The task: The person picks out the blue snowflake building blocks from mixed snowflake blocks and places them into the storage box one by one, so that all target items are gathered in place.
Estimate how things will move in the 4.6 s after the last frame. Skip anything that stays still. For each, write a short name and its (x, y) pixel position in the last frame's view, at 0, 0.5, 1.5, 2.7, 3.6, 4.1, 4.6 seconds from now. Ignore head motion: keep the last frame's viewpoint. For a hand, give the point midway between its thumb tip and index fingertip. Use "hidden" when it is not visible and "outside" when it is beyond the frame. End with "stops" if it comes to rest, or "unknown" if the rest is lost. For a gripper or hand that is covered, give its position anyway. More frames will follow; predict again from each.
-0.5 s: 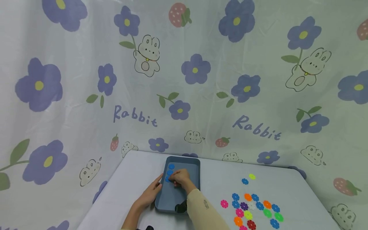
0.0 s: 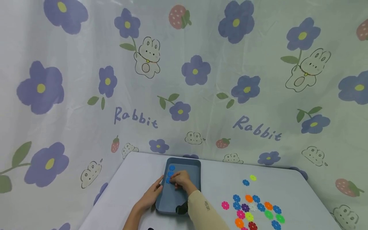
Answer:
right hand: (166, 183) (167, 181) (192, 176) (232, 197) (236, 209) stops

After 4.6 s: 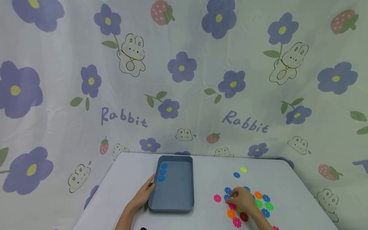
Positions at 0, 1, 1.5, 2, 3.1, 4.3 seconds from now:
blue snowflake block: (227, 198) (219, 193) (206, 187) (191, 183) (170, 181) (160, 183)
right hand: (226, 202) (217, 193) (203, 186) (189, 183) (166, 181) (157, 182)

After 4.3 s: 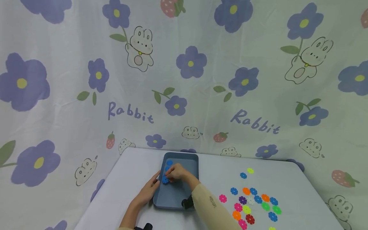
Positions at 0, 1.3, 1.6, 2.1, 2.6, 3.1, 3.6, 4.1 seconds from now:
right hand: (162, 180) (163, 182) (163, 182) (164, 184) (163, 184) (164, 181) (170, 185) (186, 191)

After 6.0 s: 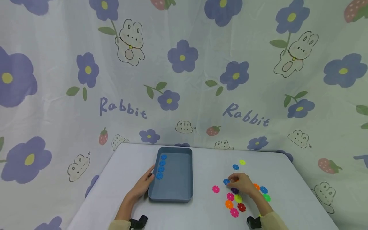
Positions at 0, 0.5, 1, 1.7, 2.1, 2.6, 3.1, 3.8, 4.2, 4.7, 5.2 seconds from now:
blue snowflake block: (227, 181) (227, 182) (227, 181) (215, 180) (206, 181) (196, 181) (187, 182) (172, 179) (164, 180) (160, 182) (158, 182)
right hand: (225, 185) (225, 184) (226, 185) (212, 180) (202, 181) (193, 181) (182, 181) (167, 179) (159, 179) (154, 181) (152, 181)

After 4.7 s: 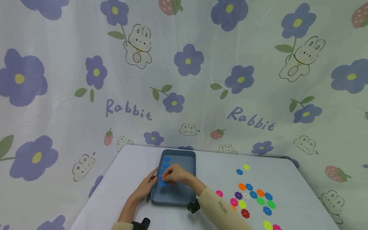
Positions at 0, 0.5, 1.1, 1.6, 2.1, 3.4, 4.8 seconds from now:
right hand: (157, 182) (156, 183) (159, 183) (160, 185) (160, 186) (159, 188) (184, 176)

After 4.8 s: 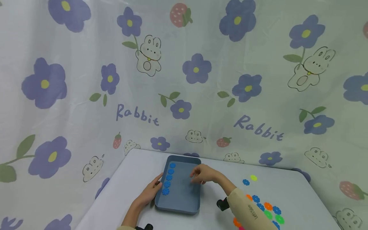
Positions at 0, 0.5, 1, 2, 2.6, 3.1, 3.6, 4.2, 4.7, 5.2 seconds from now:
blue snowflake block: (246, 182) (246, 182) (246, 182) (246, 182) (246, 181) (245, 182) (232, 183) (218, 179) (206, 172) (198, 169)
right hand: (188, 182) (209, 181) (227, 182) (246, 185) (245, 184) (244, 186) (230, 181) (215, 180) (203, 175) (194, 171)

